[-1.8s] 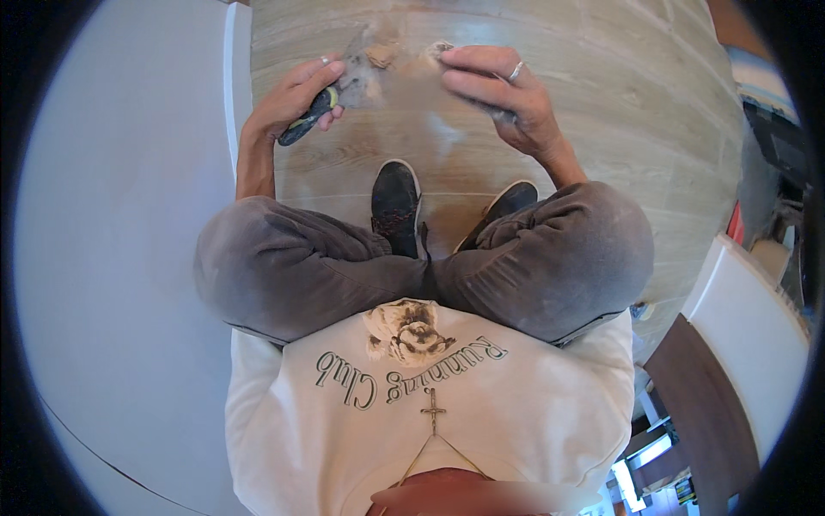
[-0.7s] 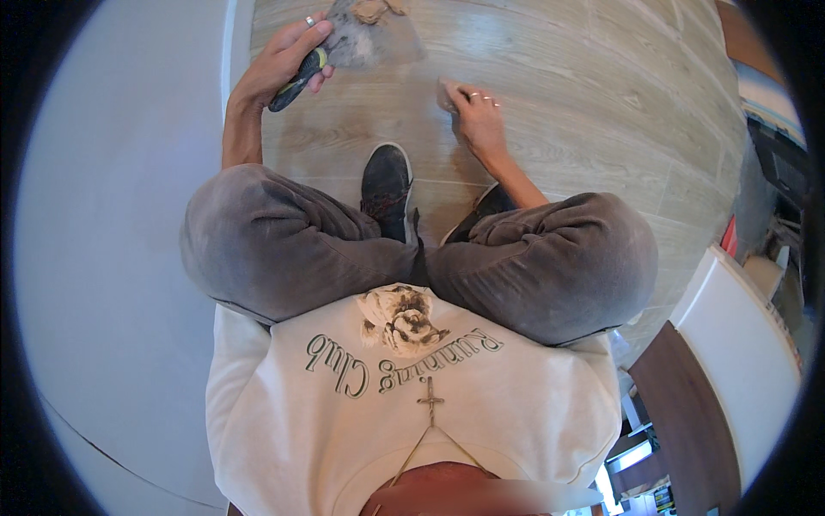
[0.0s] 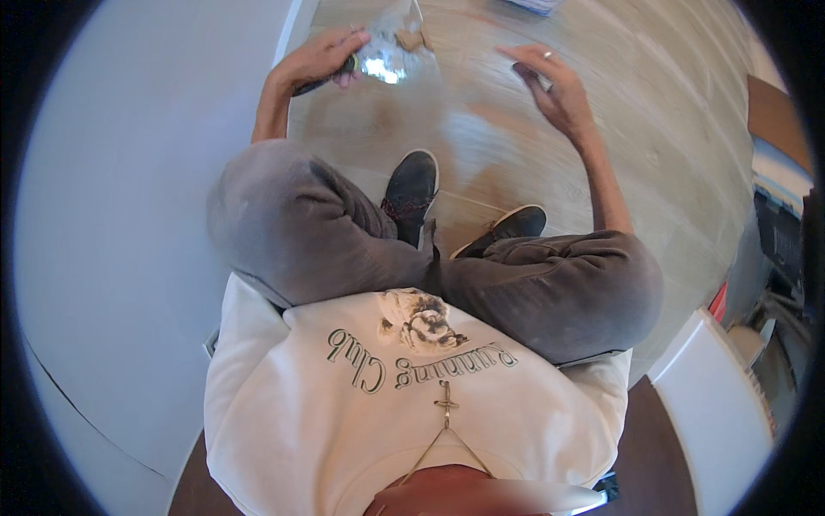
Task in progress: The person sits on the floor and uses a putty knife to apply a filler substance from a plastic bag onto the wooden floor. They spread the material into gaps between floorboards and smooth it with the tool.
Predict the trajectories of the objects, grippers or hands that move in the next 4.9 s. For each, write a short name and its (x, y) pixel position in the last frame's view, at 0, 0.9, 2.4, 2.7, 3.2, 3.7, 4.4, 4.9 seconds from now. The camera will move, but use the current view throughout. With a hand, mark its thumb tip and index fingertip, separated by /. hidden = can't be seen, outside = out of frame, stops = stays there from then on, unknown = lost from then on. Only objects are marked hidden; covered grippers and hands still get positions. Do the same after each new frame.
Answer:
putty knife with black and yellow handle: (363, 59) (363, 55) (318, 156) (319, 163) (318, 165) (320, 162) stops
flat dark scraper blade: (523, 70) (480, 37) (324, 42) (345, 48) (343, 39) (366, 40) (327, 47) (335, 67)
left hand: (364, 33)/(365, 45) (357, 39)/(361, 34) (297, 145)/(300, 148) (298, 152)/(304, 155) (301, 156)/(311, 153) (303, 148)/(313, 148) (304, 153)/(311, 153) (300, 150)/(311, 145)
right hand: (520, 68)/(506, 50) (511, 50)/(475, 29) (336, 37)/(319, 44) (350, 38)/(331, 52) (357, 25)/(338, 42) (376, 22)/(358, 36) (336, 35)/(319, 52) (347, 74)/(322, 80)

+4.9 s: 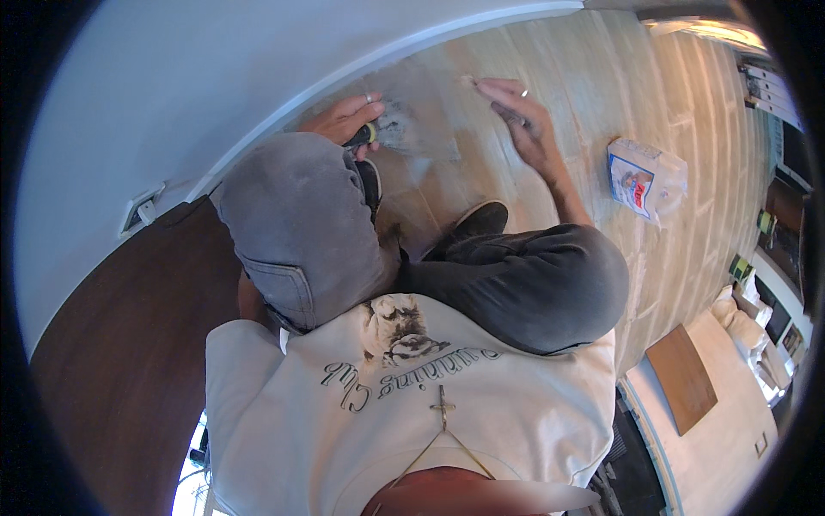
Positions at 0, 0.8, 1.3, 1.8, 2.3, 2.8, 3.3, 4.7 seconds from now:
putty knife with black and yellow handle: (380, 130) (397, 125) (383, 123) (378, 127) (375, 128) (378, 130) (372, 133) (399, 132)
flat dark scraper blade: (492, 98) (488, 108) (492, 74) (496, 100) (488, 79) (498, 102) (475, 65) (495, 123)
left hand: (378, 108)/(381, 105) (396, 101)/(391, 91) (380, 102)/(376, 95) (379, 106)/(379, 108) (376, 108)/(374, 108) (379, 108)/(379, 112) (382, 107)/(380, 104) (403, 114)/(397, 104)
right hand: (489, 112)/(474, 94) (511, 116)/(472, 124) (515, 80)/(490, 70) (515, 103)/(491, 93) (498, 82)/(476, 74) (513, 109)/(495, 96) (500, 72)/(476, 63) (513, 137)/(479, 135)

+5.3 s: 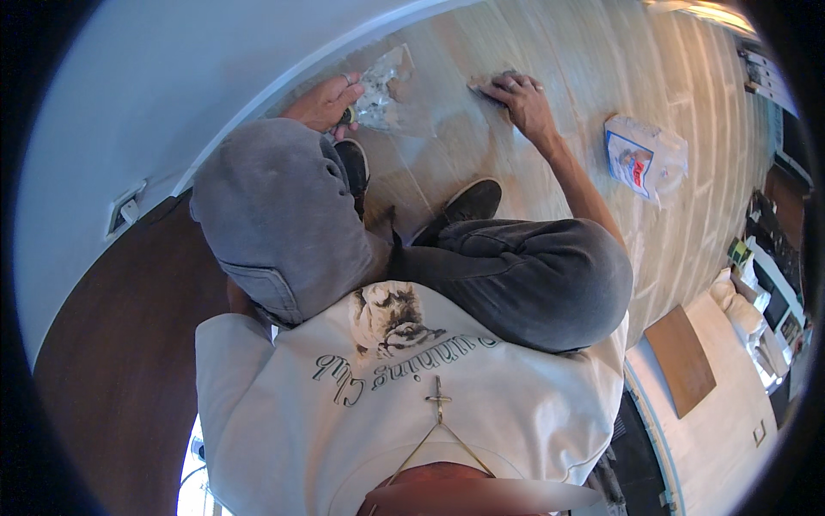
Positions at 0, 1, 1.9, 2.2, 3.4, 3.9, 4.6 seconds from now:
putty knife with black and yellow handle: (362, 108) (358, 114) (357, 115) (362, 115) (377, 117) (367, 110) (365, 114)
flat dark scraper blade: (494, 89) (500, 106) (472, 67) (515, 137) (485, 114) (512, 131) (524, 144)
left hand: (362, 88)/(355, 83) (359, 92)/(355, 87) (357, 92)/(355, 87) (362, 93)/(360, 87) (377, 93)/(372, 84) (372, 92)/(364, 83) (368, 96)/(362, 87)
right hand: (506, 98)/(483, 87) (515, 109)/(487, 102) (490, 73)/(463, 67) (528, 135)/(503, 127) (507, 116)/(469, 119) (525, 140)/(498, 128) (536, 152)/(507, 146)

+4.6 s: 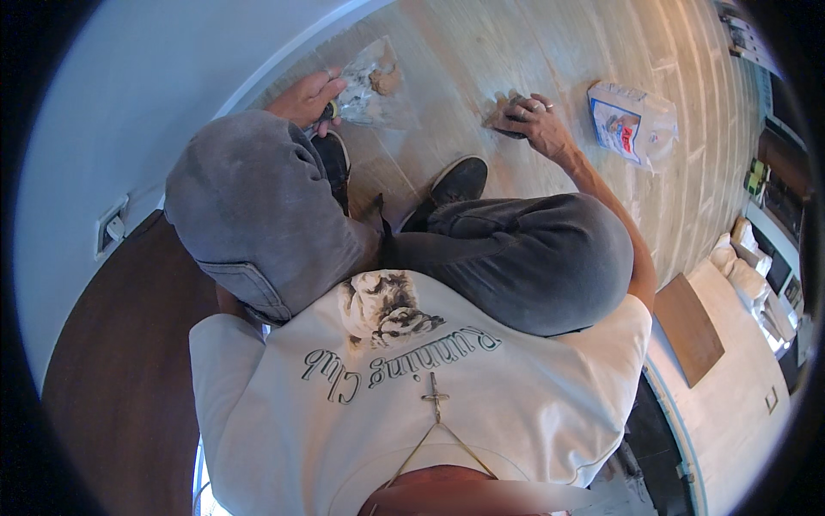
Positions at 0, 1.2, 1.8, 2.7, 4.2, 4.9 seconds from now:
putty knife with black and yellow handle: (344, 102) (346, 99) (342, 103) (426, 9) (393, 232) (384, 241)
flat dark scraper blade: (511, 119) (510, 118) (488, 96) (539, 96) (452, 179) (515, 127)
left hand: (345, 83)/(339, 76) (346, 80)/(343, 73) (344, 82)/(337, 74) outside (391, 222)/(393, 215) (379, 237)/(363, 214)
right hand: (523, 126)/(493, 122) (529, 132)/(497, 123) (504, 101)/(475, 96) (563, 112)/(536, 90) (479, 166)/(442, 201) (527, 121)/(504, 130)

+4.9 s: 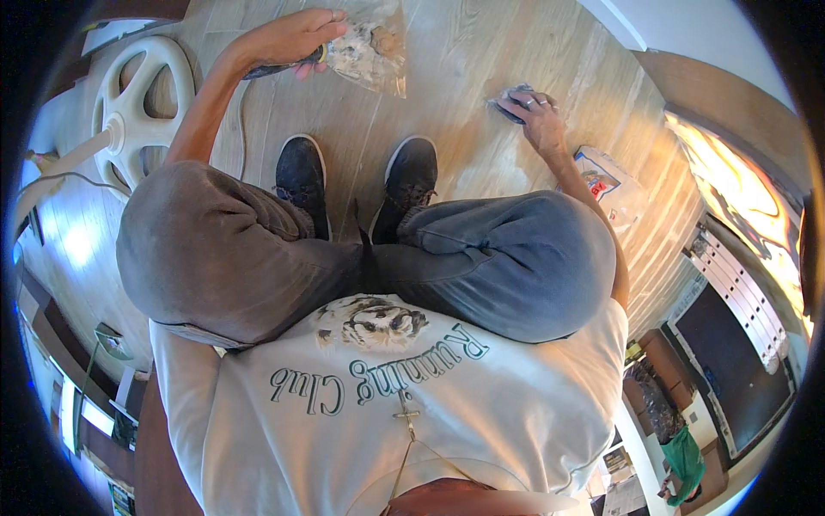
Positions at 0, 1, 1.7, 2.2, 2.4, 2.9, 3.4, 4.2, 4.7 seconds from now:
putty knife with black and yellow handle: (334, 52) (328, 51) (327, 54) (322, 54) (328, 54) (315, 56) (302, 49) (298, 15) (270, 16)
flat dark scraper blade: (512, 103) (514, 88) (502, 112) (502, 99) (514, 116) (506, 94) (402, 37) outside outside
left hand: (347, 28)/(345, 18) (339, 30)/(339, 18) (337, 33)/(340, 19) (331, 33)/(335, 22) (339, 33)/(344, 21) (323, 33)/(328, 26) (310, 17)/(314, 40) (282, 4)/(311, 7) (249, 16)/(270, 25)
right hand: (526, 108)/(502, 97) (525, 96)/(501, 87) (516, 117)/(491, 107) (518, 109)/(500, 92) (520, 124)/(504, 109) (514, 96)/(505, 83) (409, 52)/(379, 31) outside outside

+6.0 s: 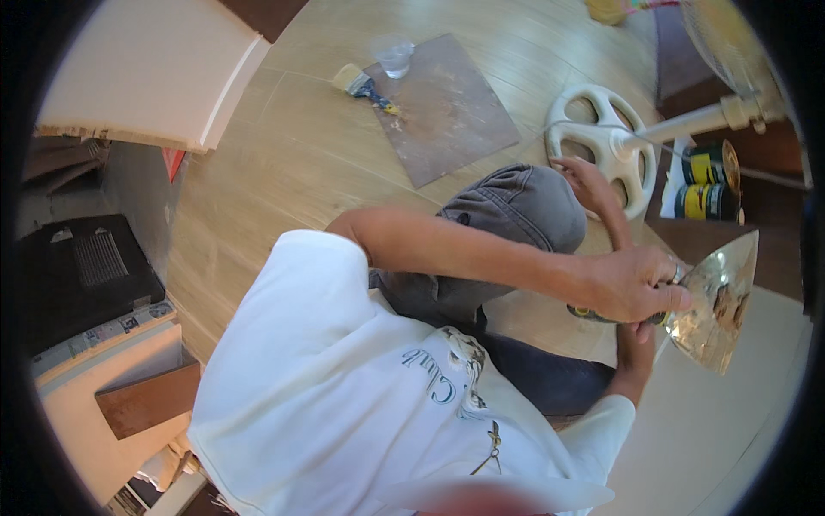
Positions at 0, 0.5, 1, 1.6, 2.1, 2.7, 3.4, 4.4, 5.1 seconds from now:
putty knife with black and yellow handle: (670, 310) (555, 92) (524, 75) (660, 160) (667, 167) (677, 222) (684, 242) (675, 209) (673, 222)
flat dark scraper blade: hidden hidden (606, 33) (685, 219) (678, 191) (679, 243) (683, 266) (676, 238) (673, 252)
paintbrush with black and yellow handle: (365, 89) (338, 68) (383, 35) (679, 313) (652, 373) (689, 370) (637, 396) (619, 371) (661, 379)
left hand: (690, 300)/(665, 317) (552, 88)/(548, 137) (510, 73)/(518, 83) (663, 138)/(635, 161) (678, 157)/(658, 164) (690, 216)/(670, 220) (695, 239)/(674, 242) (688, 204)/(667, 204) (686, 218)/(665, 222)
right hand: (557, 175)/(552, 159) (380, 106)/(384, 95) (399, 67)/(407, 59) (635, 278)/(636, 278) (638, 356)/(641, 363) (663, 333)/(661, 331) (619, 377)/(617, 380) (584, 352)/(585, 353) (643, 360)/(640, 361)

